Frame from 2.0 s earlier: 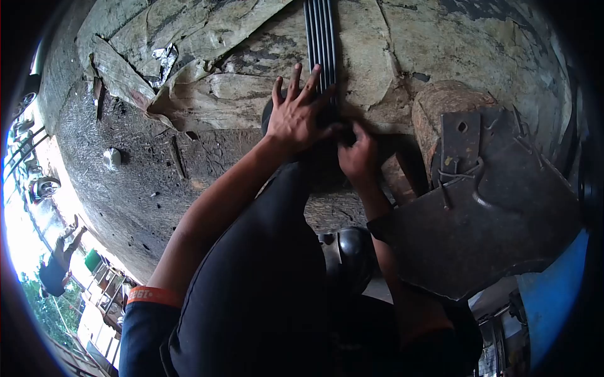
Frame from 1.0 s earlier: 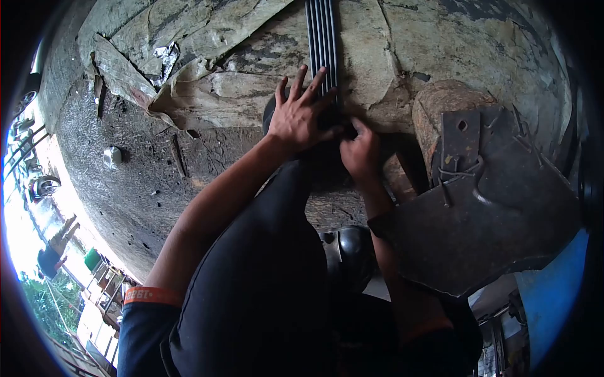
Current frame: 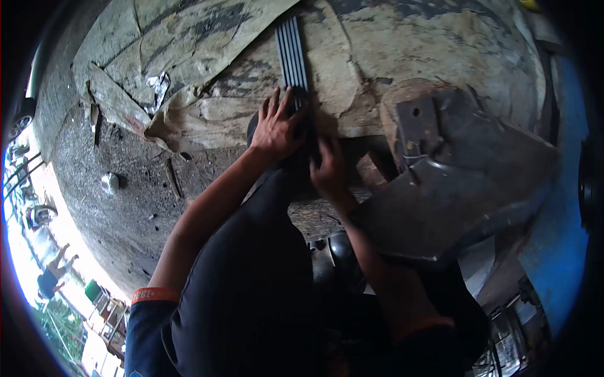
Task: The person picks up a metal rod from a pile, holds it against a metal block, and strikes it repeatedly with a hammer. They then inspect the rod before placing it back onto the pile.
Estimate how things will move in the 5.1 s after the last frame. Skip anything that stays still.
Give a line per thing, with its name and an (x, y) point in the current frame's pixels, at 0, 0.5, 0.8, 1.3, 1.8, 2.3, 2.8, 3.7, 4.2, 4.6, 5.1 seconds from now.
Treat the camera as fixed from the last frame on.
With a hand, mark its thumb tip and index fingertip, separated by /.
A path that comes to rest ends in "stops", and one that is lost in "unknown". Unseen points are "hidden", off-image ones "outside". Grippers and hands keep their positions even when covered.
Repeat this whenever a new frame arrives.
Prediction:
thin metal rod: hidden hidden hidden (504, 251) (496, 199) hidden hidden hidden hidden hidden hidden
left hand: (303, 131)/(307, 104) (312, 140)/(341, 128) (510, 216)/(532, 202) (517, 230)/(532, 212) (520, 242)/(533, 223) unknown
right hand: (313, 159)/(322, 135) (360, 219)/(361, 208) (419, 239)/(418, 227) (459, 218)/(460, 212) (446, 191)/(449, 189) (552, 252)/(549, 250) (537, 333)/(539, 326) unknown

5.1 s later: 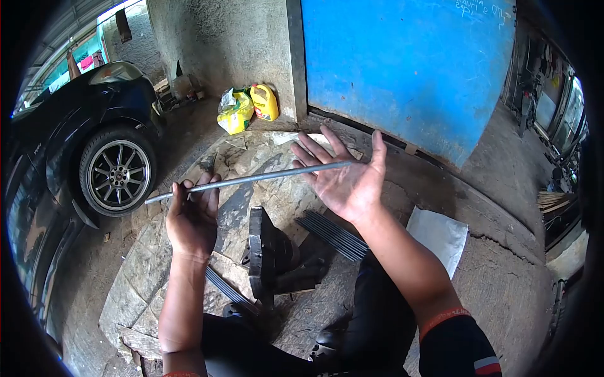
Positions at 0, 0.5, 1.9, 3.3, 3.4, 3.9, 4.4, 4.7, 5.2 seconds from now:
thin metal rod: (250, 178) (251, 185) (206, 217) (222, 200) (232, 196) (230, 205) (207, 225) (202, 233) (212, 243)
left hand: (175, 185)/(189, 185) (168, 188)/(190, 184) (110, 202)/(150, 161) (181, 191)/(183, 184) (178, 191)/(181, 184) (181, 192)/(189, 185) (200, 206)/(209, 212) (210, 226)/(208, 235) (215, 244)/(209, 246)
right hand: (382, 134)/(323, 129) (373, 134)/(314, 130) (303, 216)/(307, 209) (342, 157)/(314, 169) (358, 153)/(319, 160) (304, 212)/(302, 214) (299, 248)/(304, 243) (299, 266)/(307, 265) (315, 264)/(320, 270)

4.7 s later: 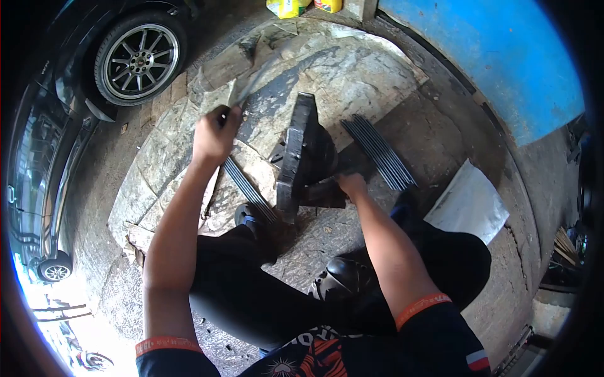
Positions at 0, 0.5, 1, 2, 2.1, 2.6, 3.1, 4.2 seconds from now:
thin metal rod: (225, 118) (234, 135) (235, 139) (236, 146) (236, 146) (239, 147) (240, 145) (230, 153)
ball-peen hammer with wooden handle: (323, 188) (335, 190) (363, 137) (350, 146) (351, 138) (367, 128) (342, 120) (324, 115)
left hand: (238, 110)/(233, 122) (240, 135)/(232, 137) (238, 141)/(233, 140) (242, 146)/(238, 146) (242, 146)/(238, 146) (244, 146)/(241, 151) (248, 143)/(241, 147) (241, 147)/(237, 150)
right hand: (335, 177)/(344, 178) (353, 180)/(355, 188) (375, 96)/(367, 93) (340, 116)/(342, 120) (350, 107)/(350, 110) (379, 126)/(378, 122) (348, 107)/(348, 104) (324, 103)/(327, 107)

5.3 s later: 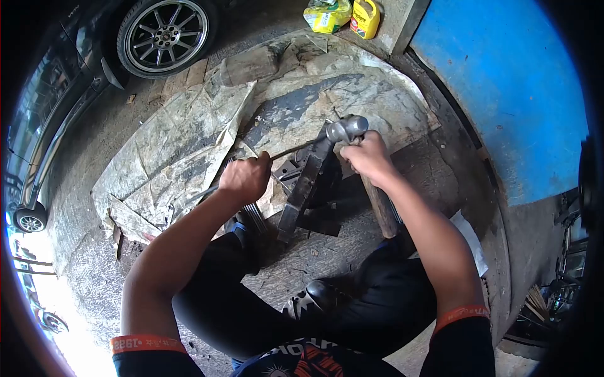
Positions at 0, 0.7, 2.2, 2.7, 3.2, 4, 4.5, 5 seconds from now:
ball-peen hammer with wooden handle: (368, 172) (380, 168) (369, 153) (364, 171) (364, 170) (363, 162) (369, 167) (372, 171)
left hand: (269, 166)/(261, 164) (260, 175)/(254, 170) (259, 177)/(261, 168) (258, 174)/(258, 165) (256, 169)/(255, 165) (260, 177)/(258, 170) (264, 175)/(263, 167) (261, 179)/(263, 168)
right hand: (347, 150)/(349, 150) (361, 148)/(365, 151) (352, 133)/(355, 129) (342, 151)/(346, 148) (343, 157)/(347, 150) (352, 150)/(357, 143) (346, 148)/(350, 145) (349, 153)/(352, 153)

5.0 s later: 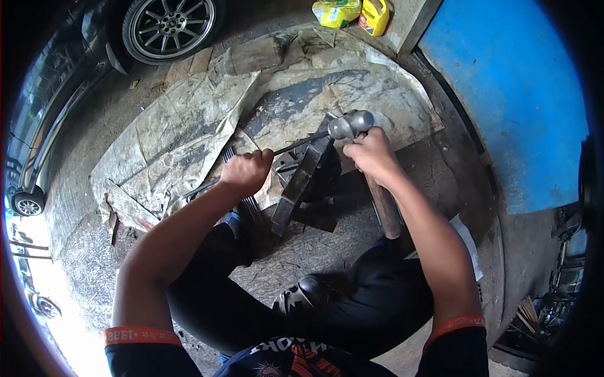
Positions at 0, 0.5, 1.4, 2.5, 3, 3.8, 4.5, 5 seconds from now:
ball-peen hammer with wooden handle: (372, 168) (389, 138) (392, 128) (368, 162) (371, 158) (362, 168) (371, 170) (403, 122)
left hand: (257, 169)/(260, 158) (258, 168)/(259, 158) (256, 168)/(256, 160) (257, 165)/(261, 158) (267, 172)/(262, 169) (266, 167)/(261, 170) (273, 163)/(264, 168) (275, 164)/(267, 171)
right hand: (349, 147)/(352, 148) (370, 114)/(373, 104) (376, 101)/(378, 93) (348, 150)/(350, 142) (349, 143)/(354, 137) (340, 147)/(342, 139) (348, 151)/(353, 144) (379, 105)/(383, 99)

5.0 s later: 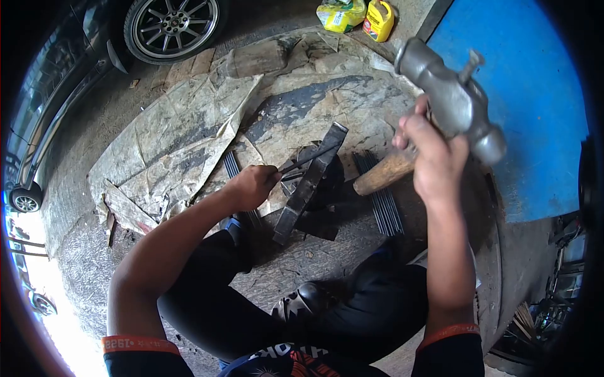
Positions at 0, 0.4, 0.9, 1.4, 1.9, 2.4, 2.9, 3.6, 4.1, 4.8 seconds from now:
thin metal rod: (266, 178) (263, 181) (264, 178) (263, 180) (256, 176) (267, 171) (268, 175) (275, 173) (271, 177) (283, 179)
ball-peen hammer with wooden handle: (417, 143) (373, 182) (404, 147) (369, 182) (370, 179) (369, 184) (372, 183) (404, 144) (372, 179) (374, 188)
left hand: (280, 175)/(271, 181) (278, 176)/(271, 180) (278, 174)/(271, 180) (274, 176)/(265, 182) (274, 169)/(262, 182) (282, 169)/(272, 179) (285, 173)/(274, 178) (289, 169)/(278, 183) (285, 170)/(274, 180) (302, 167)/(290, 185)
right hand: (395, 124)/(398, 117) (349, 162)/(353, 156) (390, 123)/(396, 114) (350, 159)/(354, 155) (352, 162)/(357, 160) (350, 167)/(355, 162) (353, 164)/(357, 158) (387, 126)/(390, 117) (351, 158)/(353, 151) (357, 163)/(360, 166)

